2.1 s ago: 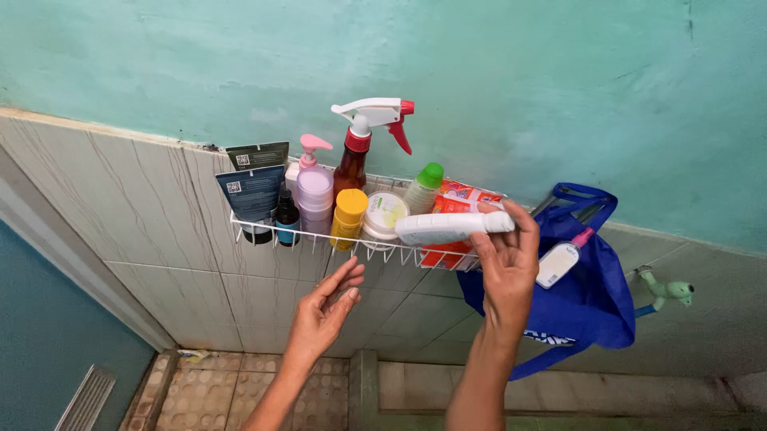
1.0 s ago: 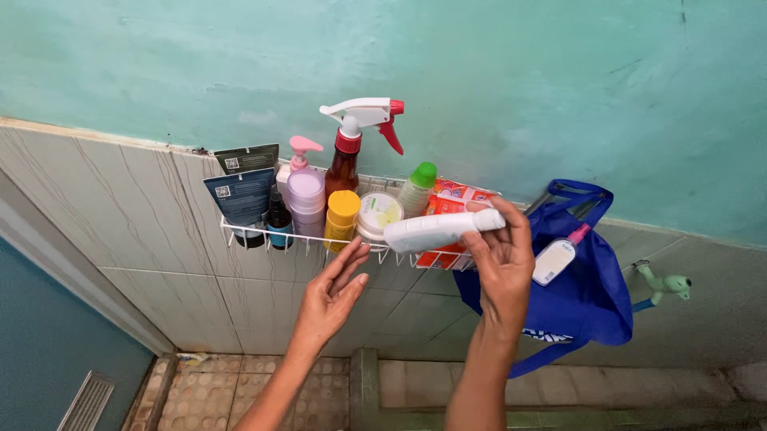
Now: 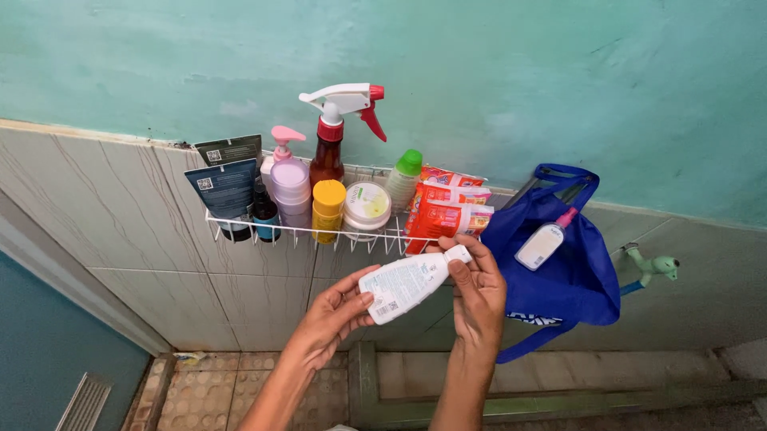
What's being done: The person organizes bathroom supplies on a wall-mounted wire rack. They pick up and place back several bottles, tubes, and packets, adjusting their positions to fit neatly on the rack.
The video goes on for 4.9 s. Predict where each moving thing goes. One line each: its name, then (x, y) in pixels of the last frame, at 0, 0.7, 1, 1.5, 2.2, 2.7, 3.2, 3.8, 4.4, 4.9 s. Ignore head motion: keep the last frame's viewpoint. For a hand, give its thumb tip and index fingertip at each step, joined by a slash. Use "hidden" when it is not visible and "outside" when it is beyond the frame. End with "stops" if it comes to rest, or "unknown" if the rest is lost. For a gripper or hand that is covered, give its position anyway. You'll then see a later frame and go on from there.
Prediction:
white lotion bottle with blue label: (410, 283) (388, 273) (389, 266) (388, 258) (398, 213) (402, 196) (404, 195) (398, 202) stops
left hand: (371, 296)/(378, 270) (372, 299)/(371, 265) (358, 289)/(367, 260) (367, 282)/(367, 257) (383, 241)/(377, 212) (396, 223)/(389, 195) (406, 222)/(396, 191) (402, 218)/(393, 185) (399, 219)/(391, 186) (396, 221)/(394, 189)
right hand: (454, 262)/(458, 239) (430, 261)/(431, 232) (429, 255)/(431, 229) (420, 246)/(426, 216) (426, 203)/(429, 179) (422, 178)/(416, 156) (418, 172)/(409, 154) (408, 184)/(398, 168) (408, 190)/(400, 171) (412, 190)/(403, 176)

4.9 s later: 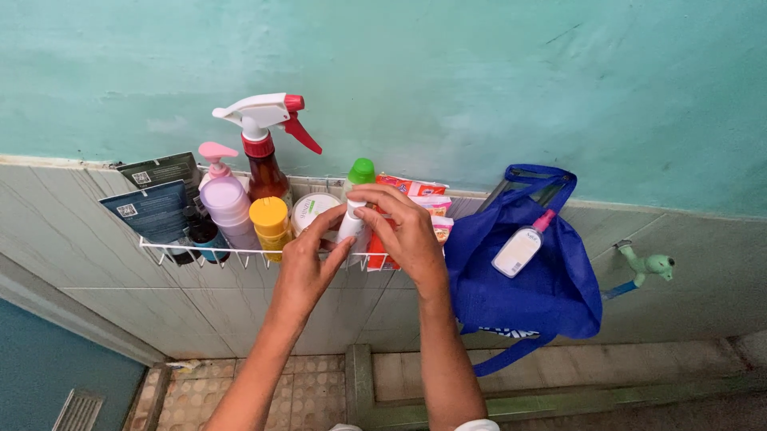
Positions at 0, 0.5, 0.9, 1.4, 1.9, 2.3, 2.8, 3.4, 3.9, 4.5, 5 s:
right hand: (358, 209)/(347, 195) (359, 214)/(351, 195) (362, 212)/(350, 192) (378, 216)/(372, 193) (378, 212)/(364, 201) (408, 219)/(402, 203) (439, 237)/(431, 226) (458, 247)/(451, 237) (469, 251)/(463, 240) (472, 252)/(467, 241) (434, 245)/(427, 235)

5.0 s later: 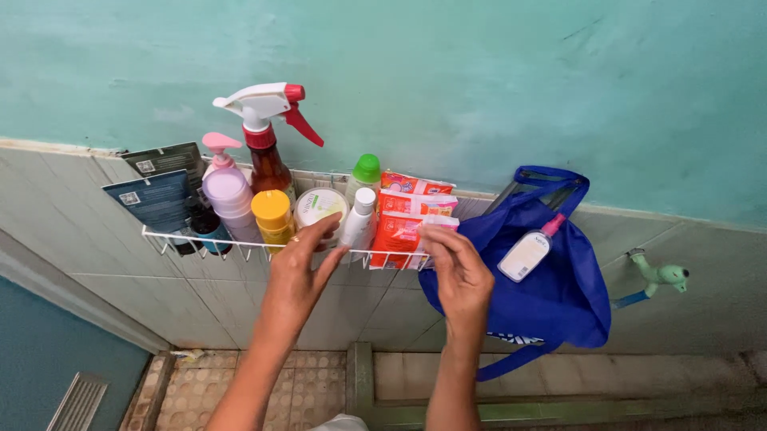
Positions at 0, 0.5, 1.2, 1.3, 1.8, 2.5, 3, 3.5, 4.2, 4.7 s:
white lotion bottle with blue label: (358, 220) (352, 225) (371, 218) (376, 226) (392, 262) (377, 283) (354, 284) (370, 281) (377, 281) (388, 255)
left hand: (344, 250)/(339, 215) (342, 251)/(338, 214) (336, 262)/(326, 214) (338, 264)/(328, 212) (339, 288)/(339, 252) (335, 309)/(328, 270) (305, 308)/(293, 266) (287, 290)/(261, 256) (294, 282)/(264, 246) (272, 299)/(247, 259)
right hand: (433, 245)/(426, 234) (350, 213)/(347, 185) (403, 205)/(409, 181) (416, 214)/(426, 189) (452, 252)/(461, 229) (427, 275)/(439, 244) (391, 289)/(410, 254) (412, 289)/(433, 258) (418, 289)/(440, 258) (431, 266)/(461, 234)

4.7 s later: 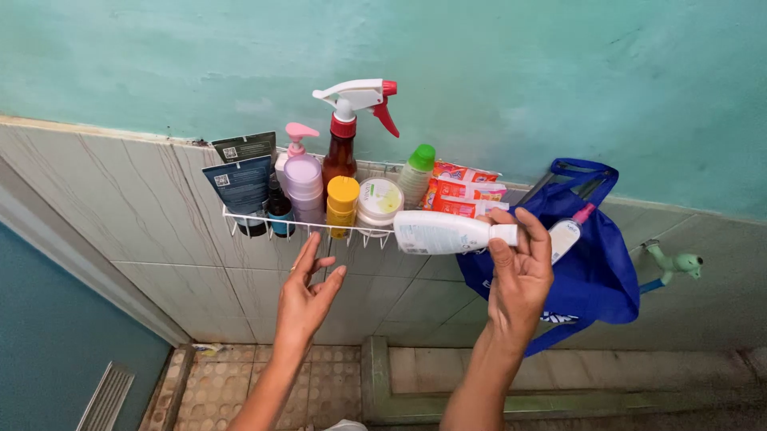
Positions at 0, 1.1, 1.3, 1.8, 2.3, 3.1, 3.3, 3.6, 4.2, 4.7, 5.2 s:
white lotion bottle with blue label: (448, 233) (440, 213) (442, 205) (437, 197) (428, 197) (419, 206) stops
left hand: (340, 272)/(315, 236) (404, 239)/(395, 204) (407, 236)/(400, 206) (407, 230)/(410, 198) (403, 228)/(414, 201) (406, 225)/(413, 202) (406, 223)/(413, 200) (409, 220)/(412, 197) (408, 217)/(411, 194) (401, 227)/(404, 202) (397, 236)/(399, 213)
right hand: (496, 240)/(523, 212) (478, 202)/(491, 173) (471, 188)/(498, 150) (453, 180)/(463, 138) (437, 179)/(438, 139) (423, 189)/(416, 166) (436, 187)/(432, 160) (452, 194)/(443, 171) (438, 196)/(426, 177) (460, 205)/(454, 181) (468, 217)/(459, 197)

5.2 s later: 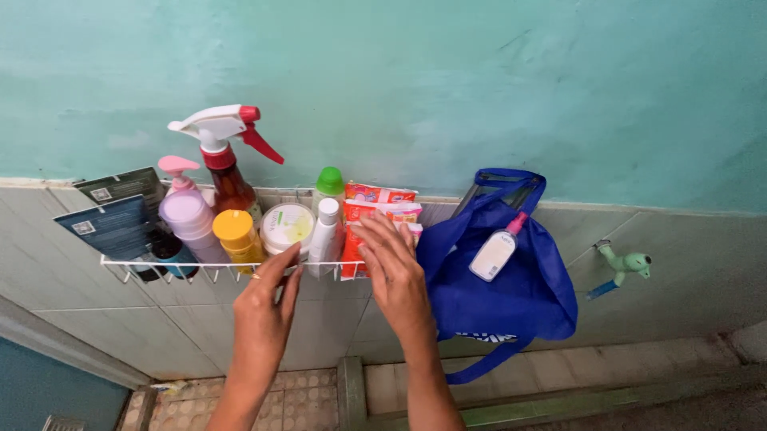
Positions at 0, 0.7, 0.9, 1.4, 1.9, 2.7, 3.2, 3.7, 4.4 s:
left hand: (299, 273)/(298, 248) (303, 284)/(306, 255) (298, 285)/(301, 255) (301, 288)/(300, 254) (274, 294)/(278, 262) (251, 298)/(258, 266) (214, 306)/(230, 268) (181, 305)/(196, 270) (152, 296)/(158, 266)
right hand: (365, 249)/(352, 228) (386, 251)/(371, 233) (375, 262)/(361, 245) (366, 263)/(353, 246) (365, 268)/(349, 253) (358, 277)/(345, 259) (361, 274)/(349, 260) (354, 266)/(343, 255) (345, 269)/(336, 257)

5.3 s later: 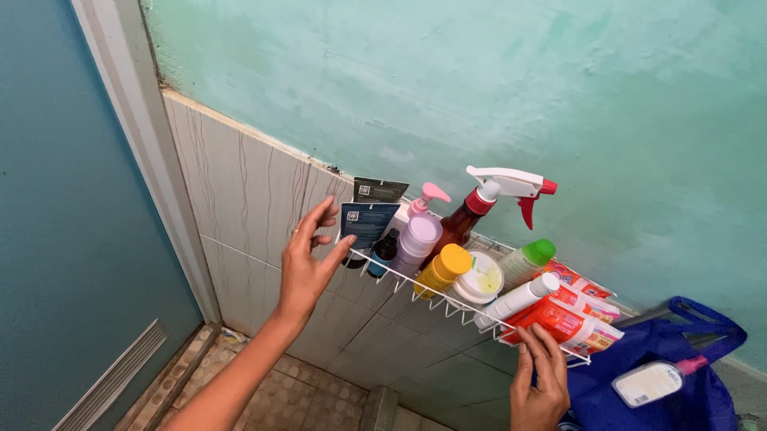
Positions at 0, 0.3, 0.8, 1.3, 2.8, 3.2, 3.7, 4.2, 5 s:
left hand: (350, 241)/(330, 199) (357, 236)/(343, 207) (359, 236)/(352, 209) (356, 239)/(346, 202) (394, 249)/(394, 221) (391, 250)/(394, 223) (393, 253)/(396, 223) (392, 256)/(397, 227) (374, 270)/(376, 242)

